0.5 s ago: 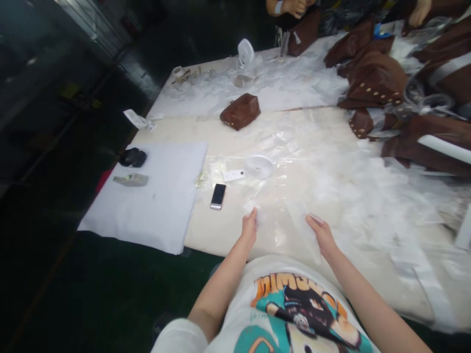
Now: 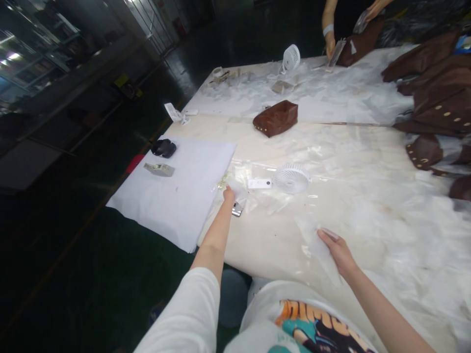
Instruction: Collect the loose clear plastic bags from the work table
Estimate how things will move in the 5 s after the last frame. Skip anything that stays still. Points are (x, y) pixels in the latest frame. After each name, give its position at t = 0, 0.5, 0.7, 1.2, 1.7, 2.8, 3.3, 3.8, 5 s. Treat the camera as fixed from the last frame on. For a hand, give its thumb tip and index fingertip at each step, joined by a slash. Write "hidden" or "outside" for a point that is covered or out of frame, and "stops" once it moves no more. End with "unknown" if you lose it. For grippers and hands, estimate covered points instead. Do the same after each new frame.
stack of small clear plastic bags: (236, 194) (253, 210) (262, 219) (277, 233) (286, 234) (281, 200) (274, 199) (269, 189) (269, 189)
right hand: (317, 232)/(314, 230) (287, 217)/(286, 214) (284, 219)/(282, 215) (285, 229)/(282, 220) (284, 235)/(284, 224) (284, 202)/(287, 204) (280, 200)/(283, 203) (295, 181)/(301, 164) (291, 185)/(292, 168)

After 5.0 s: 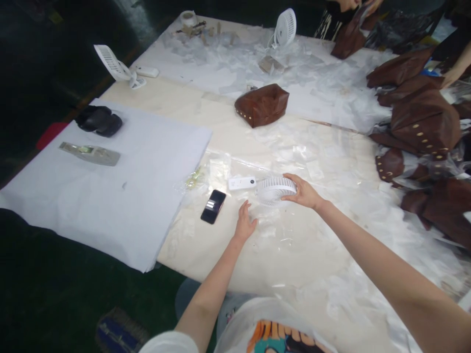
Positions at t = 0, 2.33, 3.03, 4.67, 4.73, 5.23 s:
black smartphone: (213, 206) (215, 203) (228, 228) (245, 238) stops
left hand: (255, 220)/(252, 206) (217, 222)/(207, 212) (231, 253)/(226, 246) outside/(336, 332) outside/(338, 325) (403, 341)/(411, 338)
right hand: (281, 199)/(283, 176) (311, 307)/(306, 299) (330, 236)/(332, 228) (407, 241)/(397, 236) (416, 250)/(401, 240) outside/(400, 352)

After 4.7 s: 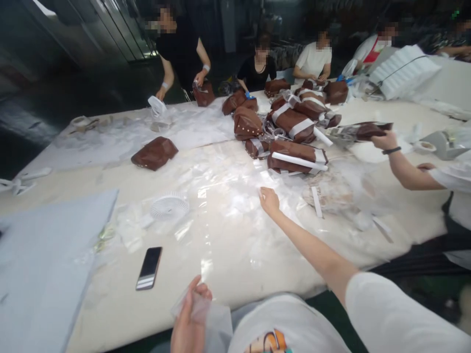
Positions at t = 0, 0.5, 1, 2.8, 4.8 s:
bundle of long clear plastic bags: (206, 318) (240, 275) outside hidden outside
long white plastic strip: (312, 263) (312, 263) (312, 263) (295, 216) hidden
left hand: (193, 290)/(199, 280) (237, 257)/(243, 252) outside unknown
right hand: (261, 195)/(257, 194) (249, 274)/(241, 267) (271, 231)/(279, 221) (287, 221)/(290, 215) (261, 233)/(263, 235)

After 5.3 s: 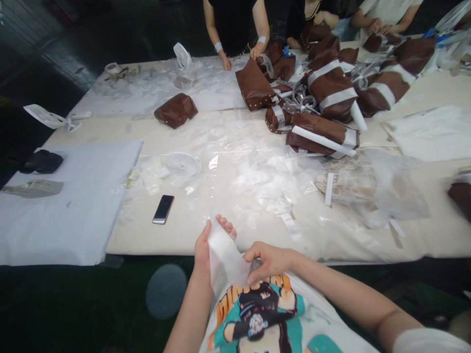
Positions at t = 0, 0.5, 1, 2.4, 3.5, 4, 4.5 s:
bundle of long clear plastic bags: (224, 259) (164, 277) (165, 293) (179, 280) (166, 277) (187, 258) (194, 259)
left hand: (214, 222)/(217, 221) (120, 273)/(113, 273) (116, 290)/(108, 293) (159, 255)/(160, 260) (120, 267)/(121, 273) (158, 239)/(159, 240) (165, 240)/(168, 240)
right hand: (248, 287)/(244, 285) (268, 214)/(268, 213) (239, 213)/(239, 208) (255, 190)/(261, 194) (249, 186)/(248, 176) (268, 178)/(268, 184) (282, 181)/(279, 184)

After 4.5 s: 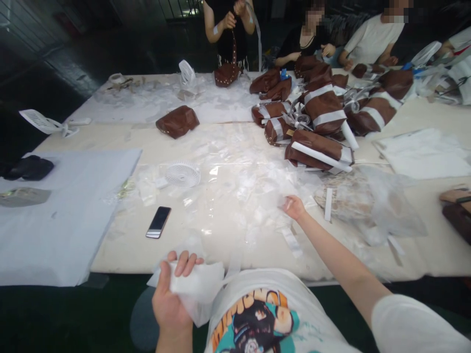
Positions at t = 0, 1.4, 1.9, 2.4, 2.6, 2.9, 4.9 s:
bundle of long clear plastic bags: (197, 284) (215, 264) (212, 254) (211, 262) (196, 270) (178, 281) (214, 268)
left hand: (167, 263)/(169, 262) (198, 252)/(221, 239) (210, 248)/(220, 242) (191, 244)/(194, 244) unknown
right hand: (284, 195)/(281, 198) (215, 244)/(223, 246) (215, 248)/(223, 253) (224, 247)/(230, 253) (269, 205)/(268, 203) (276, 201)/(283, 187) (308, 170)/(307, 170)

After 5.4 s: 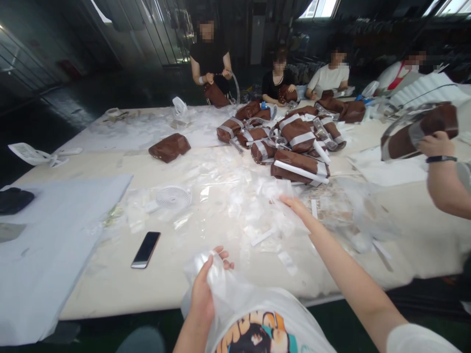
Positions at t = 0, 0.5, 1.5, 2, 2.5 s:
bundle of long clear plastic bags: (221, 284) (245, 261) (218, 255) (231, 255) (220, 260)
left hand: (216, 257)/(219, 251) (235, 231)/(252, 229) (193, 245)/(217, 232) (235, 253)/(238, 248) (229, 254)/(233, 249)
right hand: (279, 198)/(278, 203) (255, 233)/(255, 240) (267, 228)/(270, 231) (244, 219)/(239, 209) (217, 242)/(225, 240)

